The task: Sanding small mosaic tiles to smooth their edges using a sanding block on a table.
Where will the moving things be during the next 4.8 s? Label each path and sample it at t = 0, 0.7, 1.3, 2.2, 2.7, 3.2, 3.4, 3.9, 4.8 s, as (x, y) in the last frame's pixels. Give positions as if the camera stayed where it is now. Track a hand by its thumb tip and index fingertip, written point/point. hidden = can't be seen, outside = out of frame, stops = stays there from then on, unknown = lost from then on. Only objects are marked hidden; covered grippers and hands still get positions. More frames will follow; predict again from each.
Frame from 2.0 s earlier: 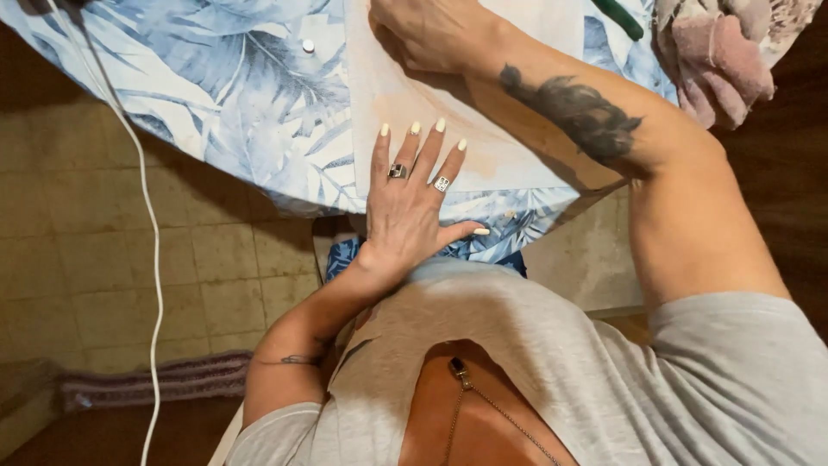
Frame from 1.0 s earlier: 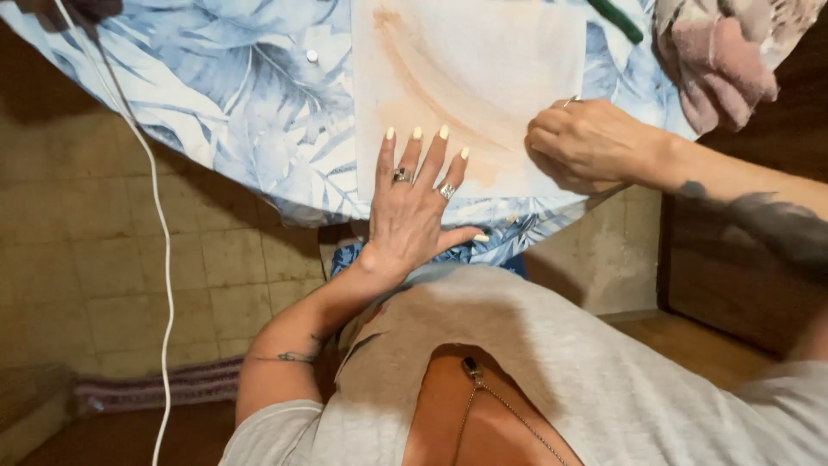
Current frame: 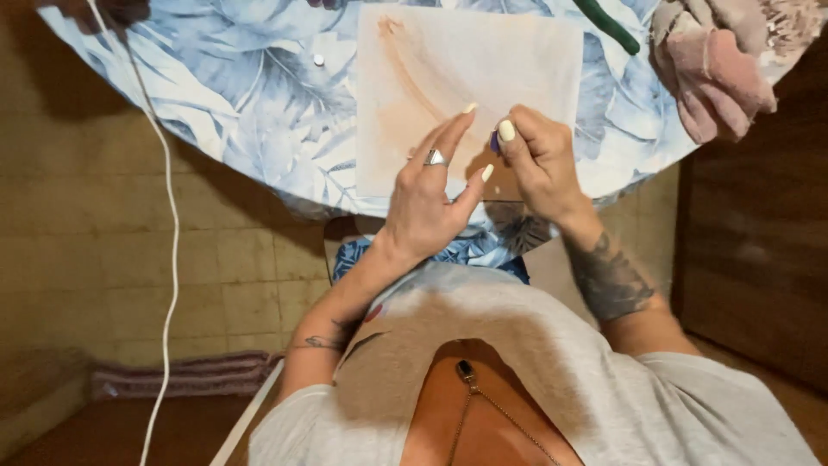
left hand: (484, 167)/(474, 110) (488, 165)/(495, 129) (474, 207)/(466, 159) (473, 219)/(463, 159) (475, 202)/(462, 150) (478, 158)/(485, 126) (482, 157)/(485, 126) (473, 197)/(469, 147) (484, 211)/(469, 148)
right hand: (502, 127)/(503, 154) (502, 131)/(493, 162) (483, 136)/(503, 140) (413, 57)/(422, 63) (537, 119)/(555, 116) (486, 137)/(494, 158) (490, 138)/(499, 154) (420, 66)/(437, 75) (443, 86)/(464, 90)

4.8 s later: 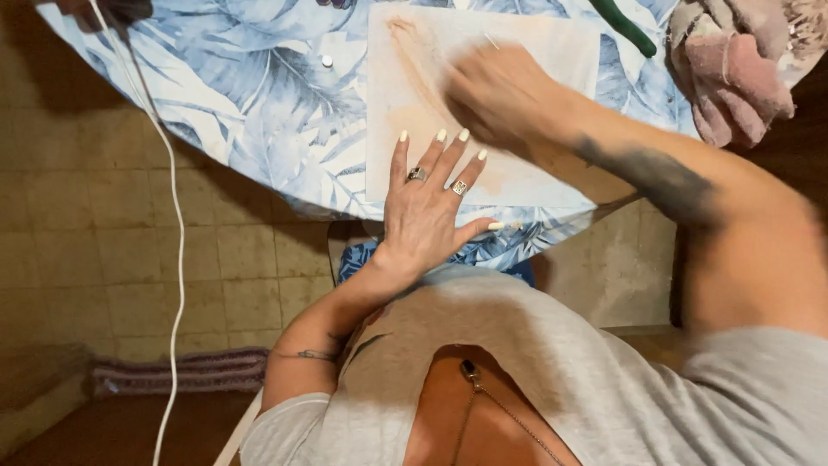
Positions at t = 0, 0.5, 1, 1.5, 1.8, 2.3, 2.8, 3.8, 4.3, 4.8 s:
purple teardrop mosaic tile: hidden (501, 141) (495, 138) (497, 145) (498, 150) (490, 149) (488, 154) (310, 94) (314, 87) (312, 74)
left hand: (495, 223)/(481, 160) (486, 159)/(499, 105) (492, 148)/(511, 110) (496, 156)/(514, 127) (490, 160)/(507, 129) (489, 158)/(500, 124) (477, 162)/(496, 127) (306, 104)/(300, 84) (301, 89)/(288, 80) (297, 72)/(285, 63)
right hand: (454, 96)/(475, 100) (509, 136)/(499, 154) (506, 130)/(500, 165) (501, 128)/(496, 164) (528, 125)/(501, 165) (500, 155)/(489, 177) (495, 162)/(485, 178) (404, 105)/(389, 99) (383, 34)/(372, 40) (367, 0)/outside

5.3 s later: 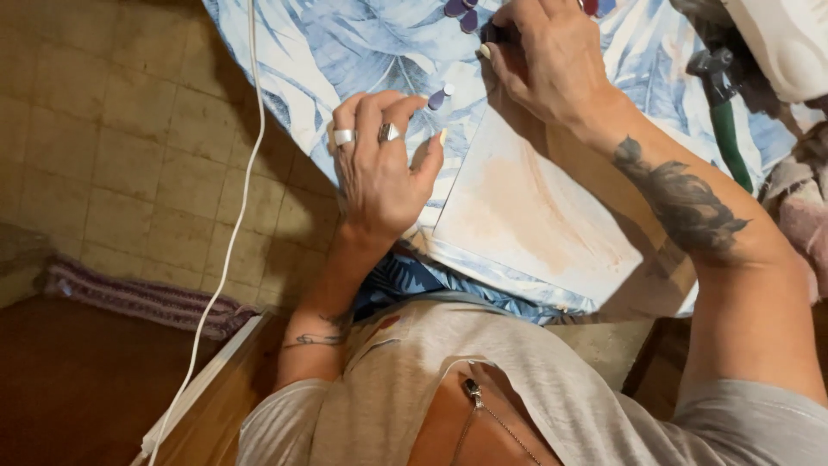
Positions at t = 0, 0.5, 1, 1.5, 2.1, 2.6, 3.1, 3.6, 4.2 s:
purple teardrop mosaic tile: (489, 34) (553, 203) (592, 257) hidden hidden hidden hidden hidden hidden
left hand: (436, 129)/(422, 103) (551, 216)/(566, 192) (590, 261)/(609, 241) (563, 301)/(573, 243) (562, 314)/(576, 245) (551, 310)/(570, 245) (553, 312)/(575, 244) (551, 320)/(574, 247) (548, 317)/(573, 245)
right hand: (497, 43)/(506, 26) (564, 200)/(589, 179) (606, 257)/(574, 250) (597, 248)/(609, 245) (602, 246)/(612, 248) (573, 207)/(583, 205) (549, 125)/(560, 127) (557, 131)/(566, 135) (569, 151)/(583, 156)

